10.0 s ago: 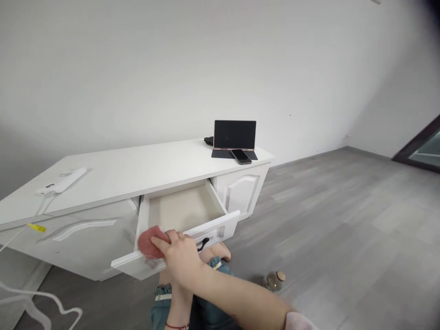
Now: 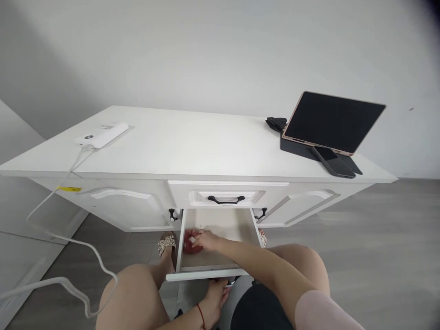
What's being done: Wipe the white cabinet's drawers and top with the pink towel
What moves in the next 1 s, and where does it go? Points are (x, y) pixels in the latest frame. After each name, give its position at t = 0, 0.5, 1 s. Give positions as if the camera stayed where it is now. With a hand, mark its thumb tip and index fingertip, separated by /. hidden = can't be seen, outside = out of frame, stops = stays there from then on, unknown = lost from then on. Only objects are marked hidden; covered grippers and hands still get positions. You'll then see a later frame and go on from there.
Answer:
pink towel: (192, 242) (212, 243) (204, 237)
white drawer with black handle: (220, 277) (221, 260) (222, 243)
right hand: (199, 247)/(193, 250) (216, 248)/(205, 240) (210, 250)/(204, 241)

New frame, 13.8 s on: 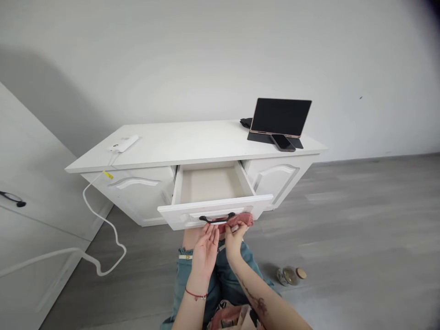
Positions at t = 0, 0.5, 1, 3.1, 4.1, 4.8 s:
pink towel: (179, 225) (173, 228) (225, 210) (239, 219) (229, 235) (224, 247)
white drawer with black handle: (217, 214) (217, 214) (215, 210) (211, 175) stops
left hand: (210, 233)/(208, 223) (189, 250)/(179, 243) (213, 221)/(211, 217) (223, 203)/(234, 206) (218, 232)/(212, 221) (214, 237)/(209, 224)

